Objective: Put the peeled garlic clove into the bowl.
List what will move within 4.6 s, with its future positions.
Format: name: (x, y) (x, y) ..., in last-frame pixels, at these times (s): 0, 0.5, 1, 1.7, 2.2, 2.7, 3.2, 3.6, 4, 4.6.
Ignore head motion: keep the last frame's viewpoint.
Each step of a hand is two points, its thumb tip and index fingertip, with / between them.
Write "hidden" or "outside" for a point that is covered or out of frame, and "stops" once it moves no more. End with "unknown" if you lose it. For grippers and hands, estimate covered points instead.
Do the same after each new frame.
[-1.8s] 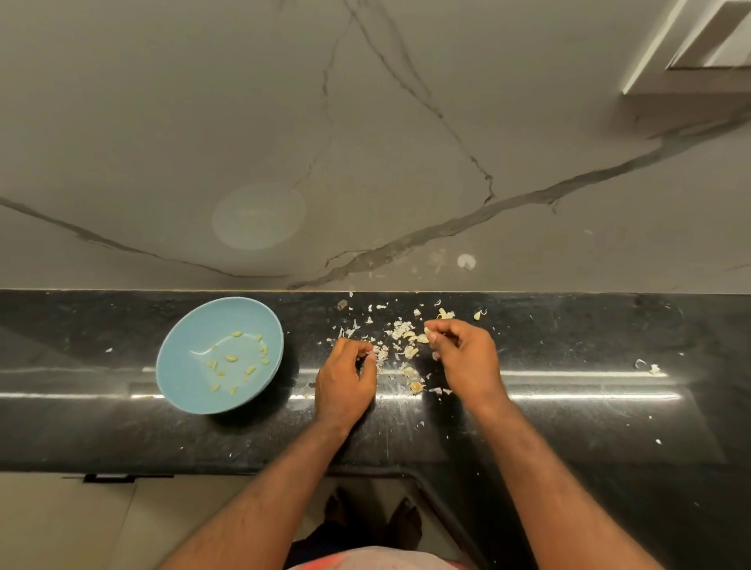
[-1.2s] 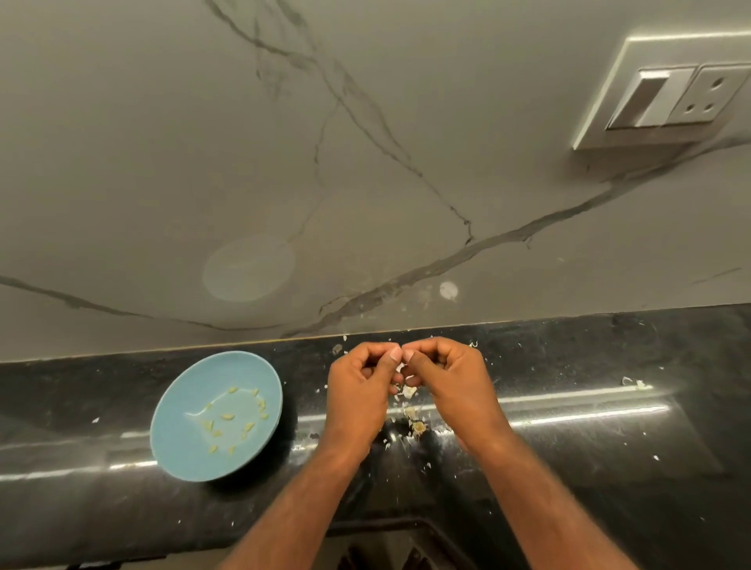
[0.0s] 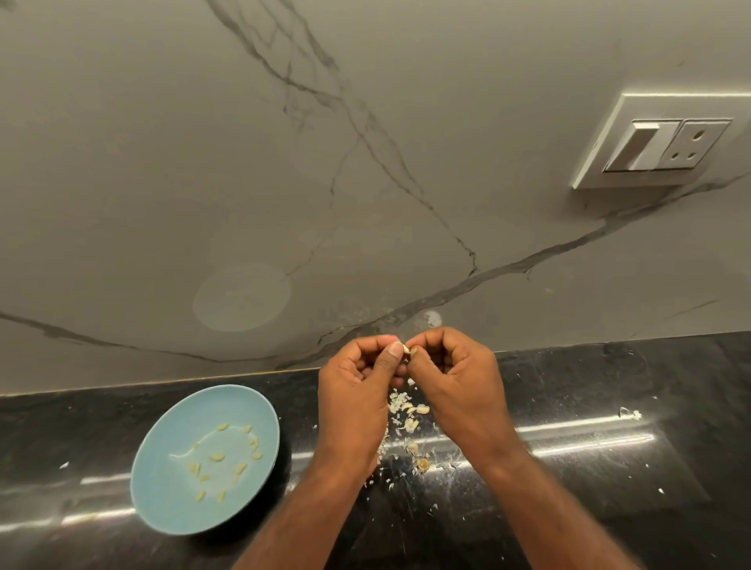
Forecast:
left hand: (397, 348)/(399, 339) (396, 350)/(404, 332) (399, 348)/(414, 330) (399, 353)/(400, 334) (404, 352)/(404, 339) (396, 350)/(396, 337) stops
right hand: (407, 349)/(403, 352) (407, 350)/(404, 352) (439, 329)/(439, 328) (406, 344)/(404, 343) (411, 345)/(408, 342) (406, 346)/(399, 344) (408, 349)/(401, 348) (404, 347)/(399, 349) (409, 342)/(398, 344) (405, 349)/(398, 348)

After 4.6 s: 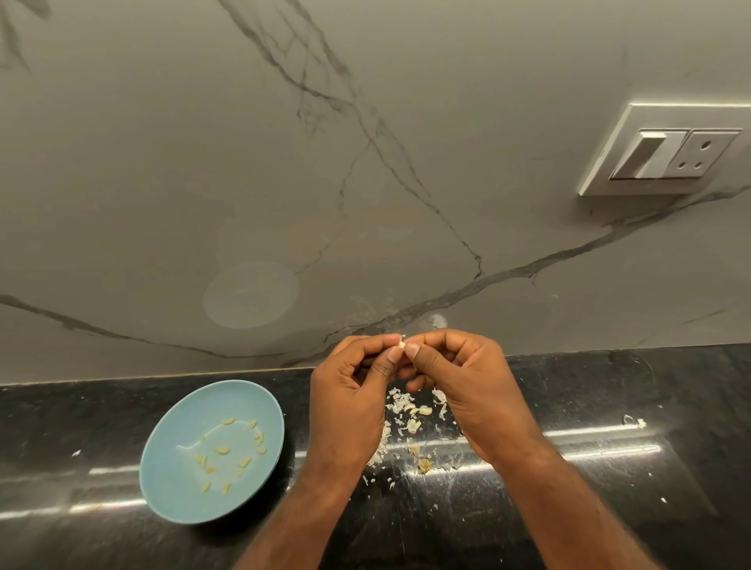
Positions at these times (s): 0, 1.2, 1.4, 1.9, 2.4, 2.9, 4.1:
small garlic clove: (401, 344) (414, 357) (409, 350) (394, 340) (400, 345) (407, 350) (407, 349)
left hand: (396, 350)/(403, 335) (410, 365)/(417, 349) (407, 357)/(411, 340) (396, 353)/(397, 334) (405, 357)/(398, 340) (406, 360)/(408, 350) (403, 352)/(408, 349)
right hand: (409, 349)/(402, 348) (413, 363)/(407, 364) (403, 356)/(409, 361) (420, 337)/(423, 351) (414, 349)/(422, 350) (404, 359)/(401, 349) (411, 356)/(403, 337)

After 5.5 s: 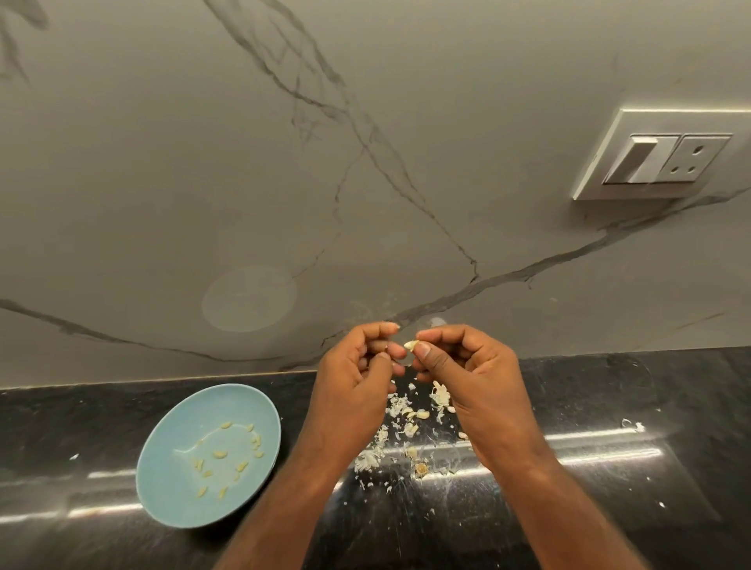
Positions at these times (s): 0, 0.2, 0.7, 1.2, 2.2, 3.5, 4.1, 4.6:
small garlic clove: (412, 346) (410, 347) (403, 348) (410, 342) hidden (393, 342) (395, 340) (401, 352)
left hand: (387, 353)/(401, 336) (405, 349)/(409, 345) (394, 345)/(404, 355) (406, 348)/(415, 345) (401, 361)/(393, 382) (385, 340)/(392, 363) (393, 347)/(401, 357) (393, 352)/(401, 371)
right hand: (419, 349)/(418, 338) (416, 354)/(415, 344) (410, 355)/(403, 345) (416, 350)/(414, 340) (403, 365)/(412, 389) (407, 347)/(402, 361) (410, 341)/(408, 355) (405, 356)/(398, 347)

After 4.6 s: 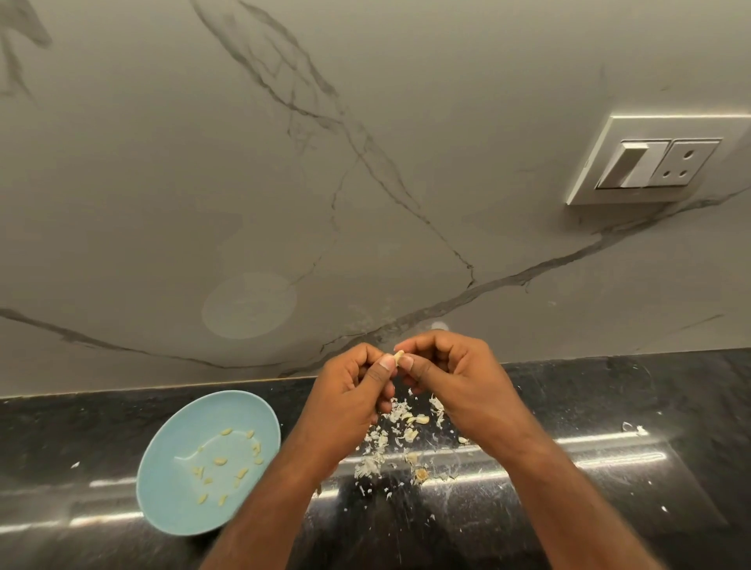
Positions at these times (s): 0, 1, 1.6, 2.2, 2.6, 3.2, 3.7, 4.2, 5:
small garlic clove: (398, 357) (404, 356) (404, 359) (407, 357) (415, 351) (421, 344) (413, 353) (406, 352) (405, 356)
left hand: (390, 358)/(398, 376) (400, 361)/(404, 360) (402, 363)/(410, 364) (370, 356)/(384, 376) (388, 357)/(403, 352) (406, 370)/(404, 359) (411, 360)/(415, 354) (399, 353)/(402, 348) (400, 357)/(403, 350)
right hand: (402, 361)/(395, 352) (409, 361)/(404, 360) (411, 363)/(404, 359) (415, 361)/(406, 350) (421, 353)/(414, 349) (427, 346)/(425, 341) (417, 348)/(409, 352) (413, 353)/(406, 351) (403, 356)/(400, 360)

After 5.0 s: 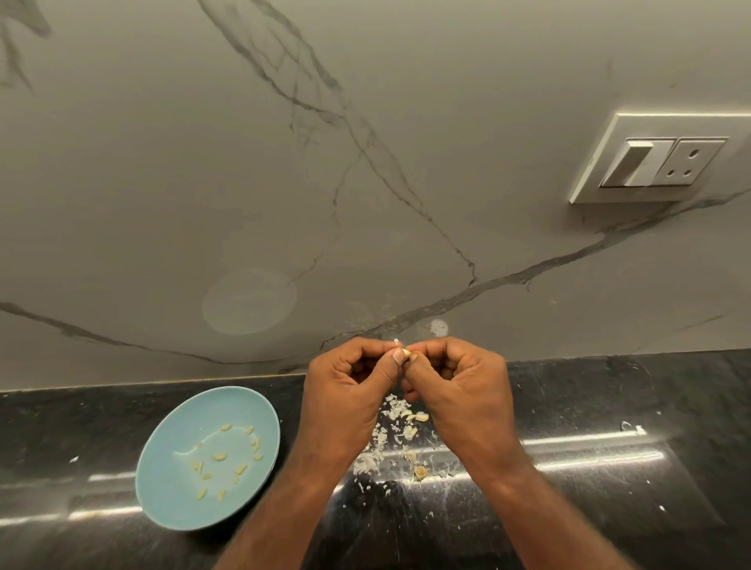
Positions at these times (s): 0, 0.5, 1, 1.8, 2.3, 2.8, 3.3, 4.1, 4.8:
small garlic clove: (406, 354) (403, 352) (399, 349) (393, 350) (402, 362) (395, 360) (388, 357) (405, 360) (395, 354)
left hand: (401, 355)/(404, 347) (394, 350)/(398, 347) (391, 348)/(396, 338) (383, 349)/(399, 350) (397, 359)/(402, 344) (397, 360)/(391, 376) (384, 333)/(382, 383) (396, 354)/(390, 380) (395, 347)/(398, 383)
right hand: (404, 353)/(401, 358) (409, 353)/(404, 355) (404, 352)/(401, 358) (424, 343)/(427, 347) (402, 368)/(400, 367) (398, 371)/(399, 377) (395, 357)/(385, 367) (410, 334)/(406, 370) (396, 340)/(390, 382)

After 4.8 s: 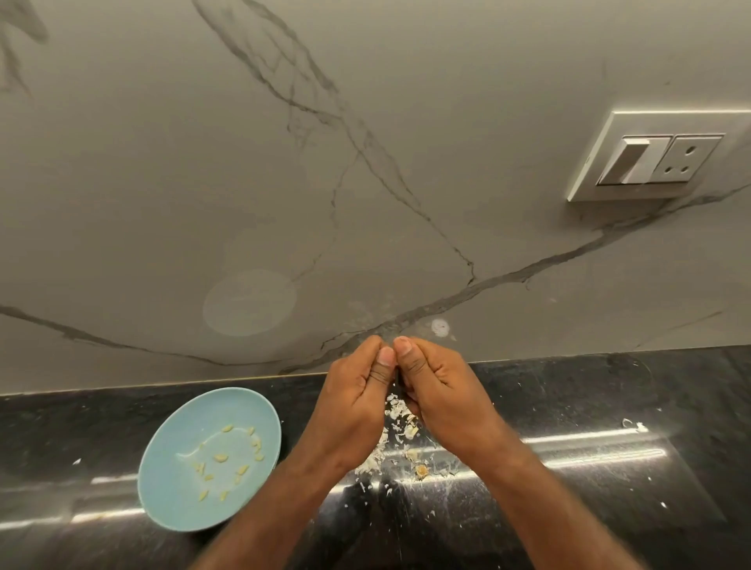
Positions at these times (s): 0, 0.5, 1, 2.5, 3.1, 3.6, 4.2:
left hand: (394, 346)/(397, 383) (379, 339)/(391, 371) (384, 339)/(389, 376) (391, 341)/(395, 370) (390, 353)/(403, 348) (391, 352)/(395, 341) (402, 358)/(395, 347)
right hand: (395, 340)/(389, 382) (402, 346)/(394, 344) (392, 346)/(386, 360) (396, 361)/(400, 371) (405, 352)/(404, 363) (421, 344)/(417, 327) (439, 332)/(435, 364)

